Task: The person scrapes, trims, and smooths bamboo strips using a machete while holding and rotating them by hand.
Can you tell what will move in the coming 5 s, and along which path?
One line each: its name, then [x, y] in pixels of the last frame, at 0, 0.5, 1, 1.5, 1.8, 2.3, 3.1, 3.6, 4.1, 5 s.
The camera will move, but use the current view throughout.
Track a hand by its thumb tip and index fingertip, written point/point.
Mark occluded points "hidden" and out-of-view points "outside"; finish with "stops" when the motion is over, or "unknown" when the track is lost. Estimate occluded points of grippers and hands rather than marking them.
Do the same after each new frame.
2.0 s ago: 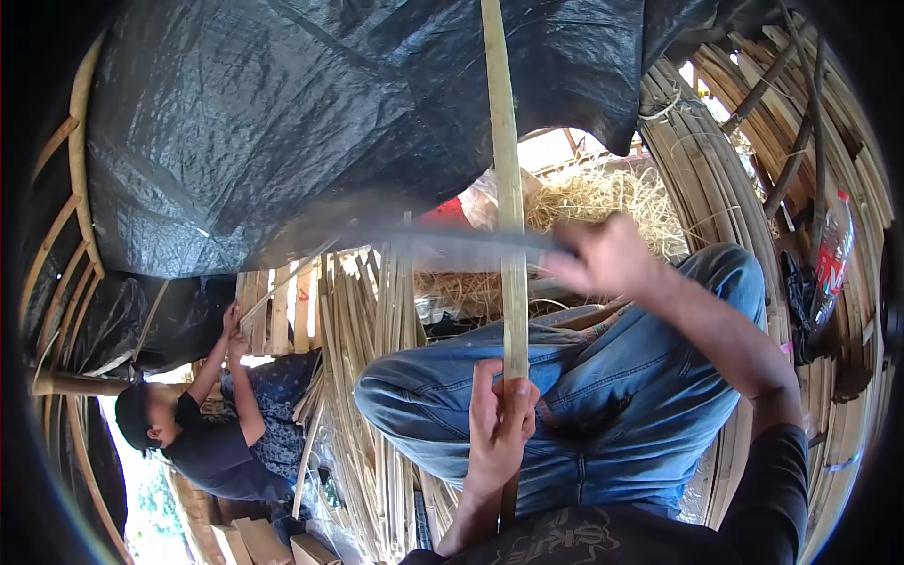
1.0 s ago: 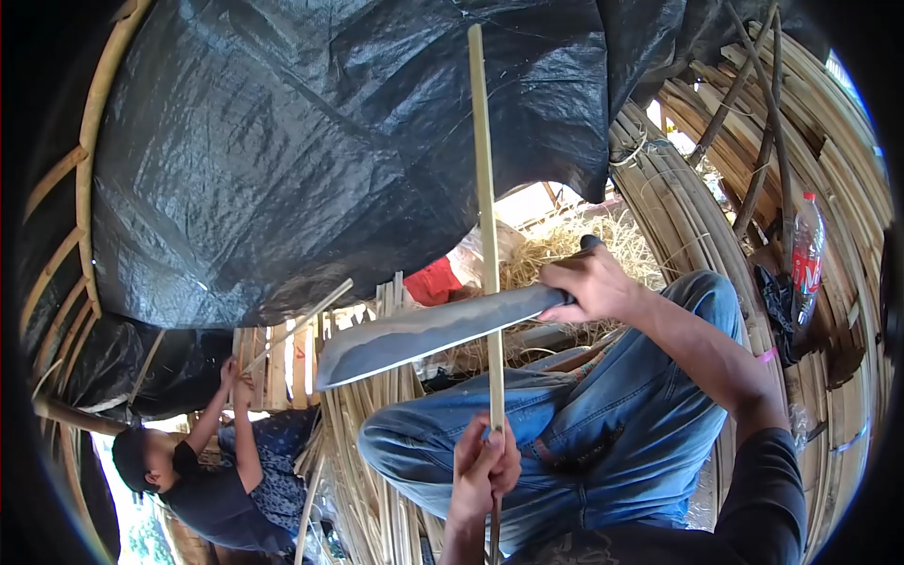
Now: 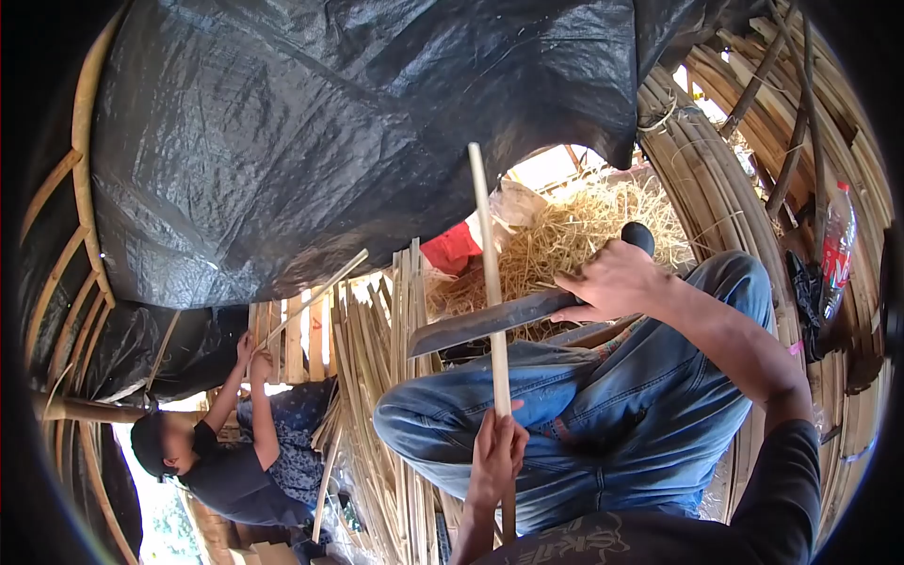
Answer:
machete with black handle: [523, 308] [535, 258] [506, 257] [489, 333] [497, 289] [507, 321] [498, 339] [491, 334] [459, 238] [464, 285]
long pale bamboo strip: [499, 346] [535, 333] [518, 302] [514, 305] [514, 304] [512, 301] [512, 307] [509, 309] [526, 309] [536, 320]
left hand: [506, 416]/[520, 407] [541, 349]/[551, 352] [526, 354]/[534, 357] [535, 364]/[531, 358] [535, 364]/[531, 355] [532, 363]/[531, 350] [533, 368]/[529, 359] [531, 369]/[525, 360] [549, 375]/[541, 344] [559, 375]/[546, 354]
right hand: [561, 319]/[570, 275] [565, 280]/[590, 265] [557, 285]/[582, 273] [550, 340]/[567, 328] [552, 310]/[577, 311] [554, 334]/[569, 301] [546, 346]/[563, 315] [542, 338]/[555, 315] [545, 312]/[541, 299] [541, 326]/[549, 306]

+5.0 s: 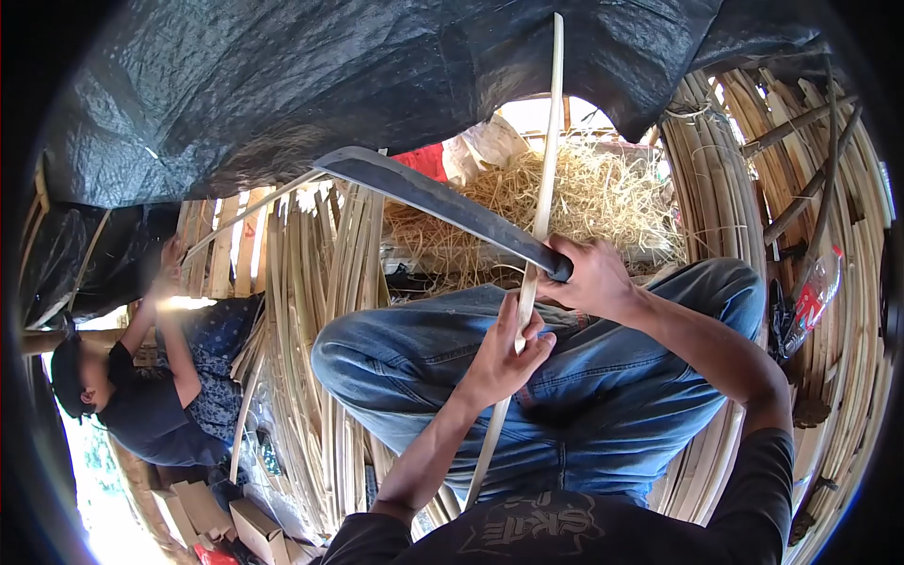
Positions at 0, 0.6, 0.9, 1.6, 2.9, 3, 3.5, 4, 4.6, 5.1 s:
machete with black handle: [455, 208] [553, 241] [513, 350] [581, 306] [461, 383] [454, 361] [509, 170] [468, 306] [481, 284] [520, 222]
long pale bamboo strip: [534, 268] [360, 323] [361, 336] [363, 323] [538, 263] [541, 269] [520, 258] [545, 243] [553, 243] [548, 256]
left hand: [549, 336]/[538, 309] [367, 421]/[377, 400] [375, 425]/[379, 405] [382, 414]/[386, 402] [520, 413]/[523, 405] [521, 411]/[526, 402] [500, 399]/[519, 410] [505, 389]/[531, 413] [508, 405]/[529, 425] [481, 444]/[501, 464]
right hand: [537, 276]/[550, 255] [557, 268]/[552, 296] [522, 363]/[512, 402] [590, 331]/[569, 356] [545, 408]/[594, 363] [554, 387]/[599, 342] [600, 265]/[635, 256] [565, 350]/[598, 314] [583, 313]/[615, 281] [609, 278]/[639, 256]

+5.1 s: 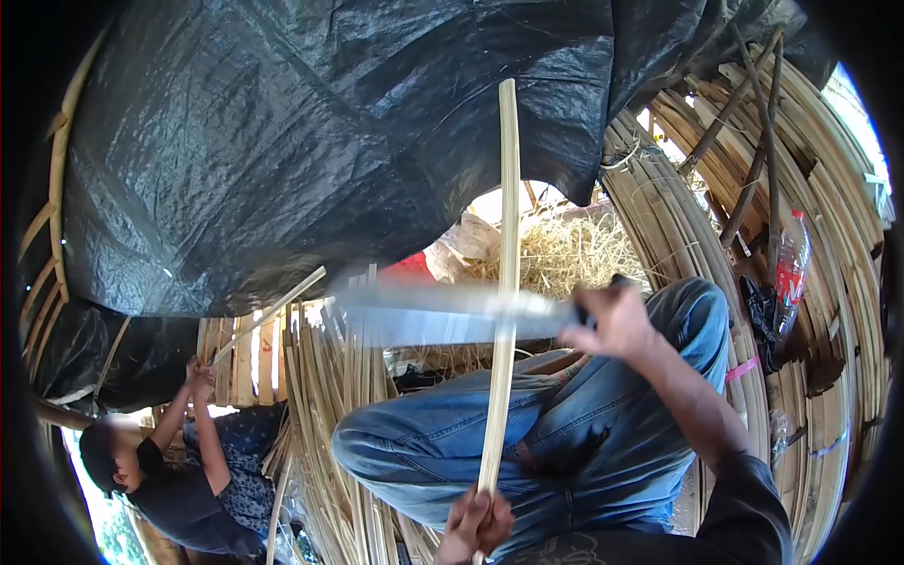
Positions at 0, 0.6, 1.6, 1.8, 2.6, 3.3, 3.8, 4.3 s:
machete with black handle: [473, 311] [581, 214] [630, 258] [623, 248] [607, 236] [615, 218] [612, 264] [652, 284]
long pale bamboo strip: [504, 332] [535, 344] [552, 410] [539, 428] [523, 459] [480, 444] [501, 322] [719, 313]
left hand: [476, 494]/[499, 509] [508, 476]/[520, 478] [480, 536]/[493, 537] [457, 552]/[467, 556] outside [359, 564]/[364, 555] [235, 511]/[235, 473] [618, 390]/[645, 321]
right hand: [555, 336]/[583, 310] [571, 279]/[563, 286] [610, 260]/[609, 266] [612, 257]/[601, 249] [619, 244]/[617, 257] [605, 265]/[602, 270] [540, 299]/[535, 327] [624, 375]/[614, 381]

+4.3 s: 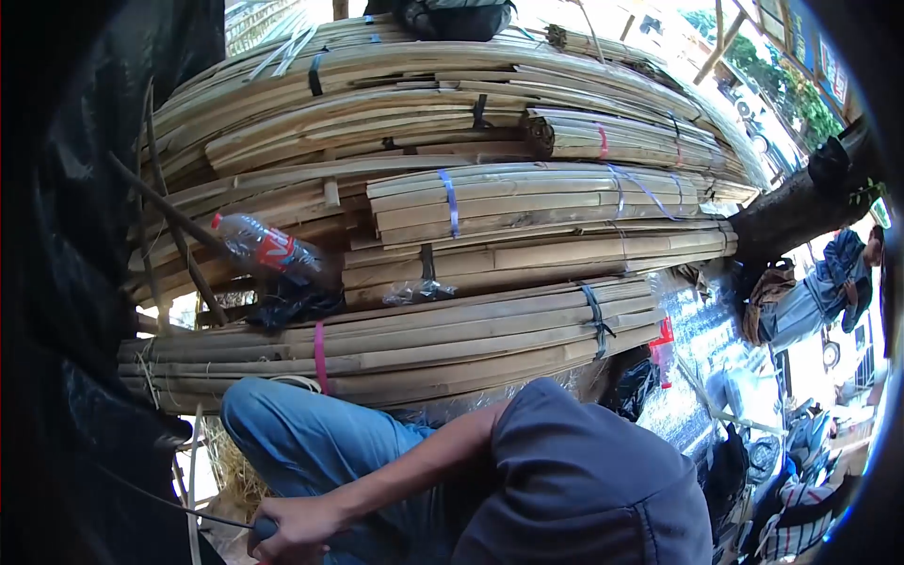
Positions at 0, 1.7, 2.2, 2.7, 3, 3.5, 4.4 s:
machete with black handle: [191, 511] [176, 343] hidden [109, 529] [135, 511] [169, 512] outside
long pale bamboo strip: [194, 487] hidden hidden outside outside outside outside
right hand: [255, 550]/[269, 546] [238, 429]/[228, 434] unknown

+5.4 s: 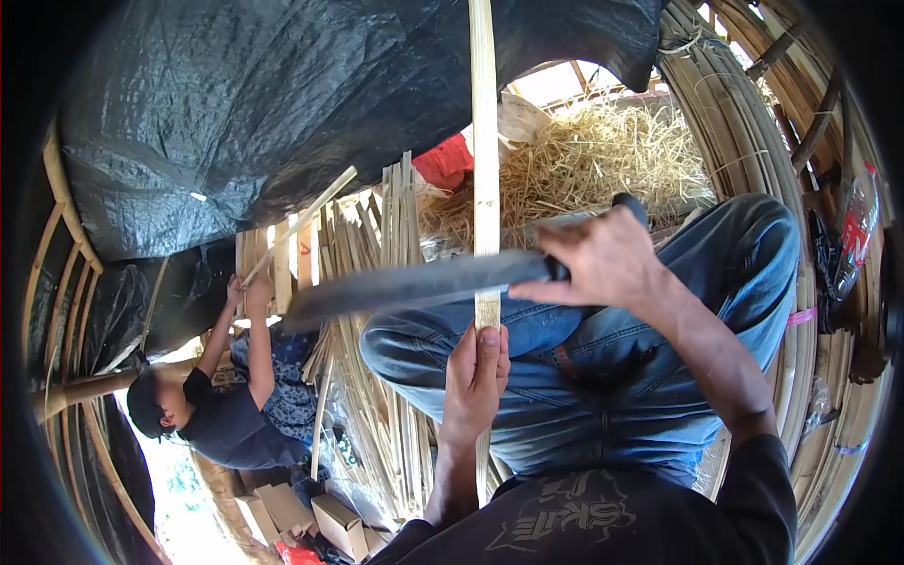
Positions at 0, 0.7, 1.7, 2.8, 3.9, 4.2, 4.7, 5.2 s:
machete with black handle: [459, 278] [486, 112] [643, 47] [473, 165] [454, 227] [463, 215] [598, 46] [452, 212]
long pale bamboo strip: [487, 247] [491, 270] [545, 285] [515, 285] [490, 297] [493, 298] [467, 340] [501, 317]
left hand: [489, 328]/[503, 347] [485, 370]/[499, 389] [498, 419]/[509, 430] [515, 309]/[525, 330] [491, 321]/[504, 347] [494, 317]/[510, 338] [472, 358]/[486, 381] [501, 331]/[514, 346]
right hand: [518, 295]/[550, 240] [559, 185]/[594, 174] [642, 90]/[605, 128] [558, 236]/[594, 211] [542, 252]/[581, 217] [543, 242]/[588, 217] [627, 103]/[642, 163] [524, 257]/[558, 224]

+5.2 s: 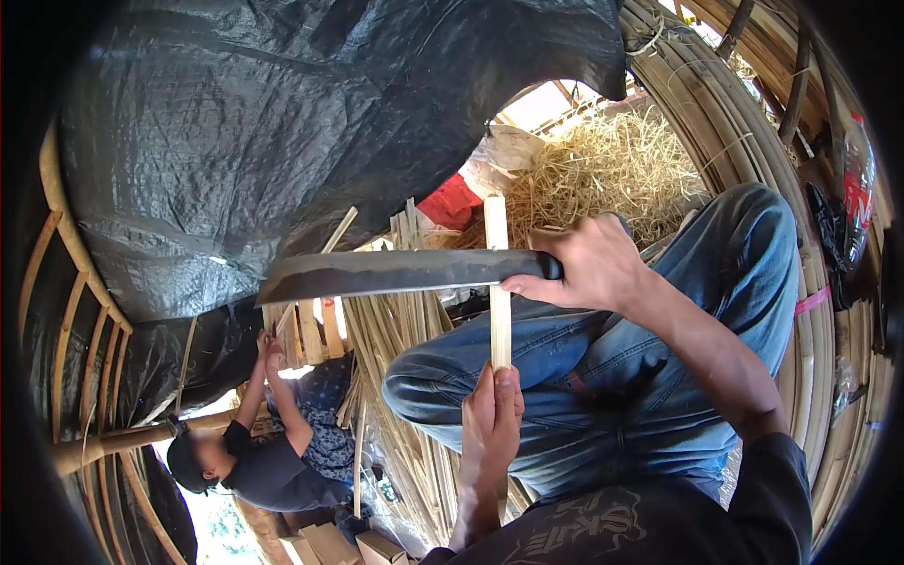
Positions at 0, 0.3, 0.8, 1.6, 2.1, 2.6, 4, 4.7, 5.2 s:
machete with black handle: [438, 268] [441, 237] [441, 275] [439, 250] [440, 217] [492, 119] [489, 118] [444, 243] [469, 181]
long pale bamboo strip: [501, 356] [504, 358] [496, 352] [498, 359] [501, 363] [507, 369] [538, 373] [514, 347] [509, 348]
left hand: [501, 369]/[517, 380] [503, 370]/[519, 380] [499, 363]/[514, 383] [495, 368]/[511, 394] [502, 374]/[513, 401] [502, 387]/[518, 412] [525, 376]/[541, 409] [517, 345]/[530, 357] [512, 352]/[524, 368]
right hand: [507, 302]/[543, 261] [512, 277]/[555, 247] [515, 279]/[560, 257] [512, 288]/[549, 260] [513, 262]/[555, 248] [549, 185]/[578, 232] [538, 185]/[567, 208] [509, 279]/[555, 264] [524, 232]/[563, 239]

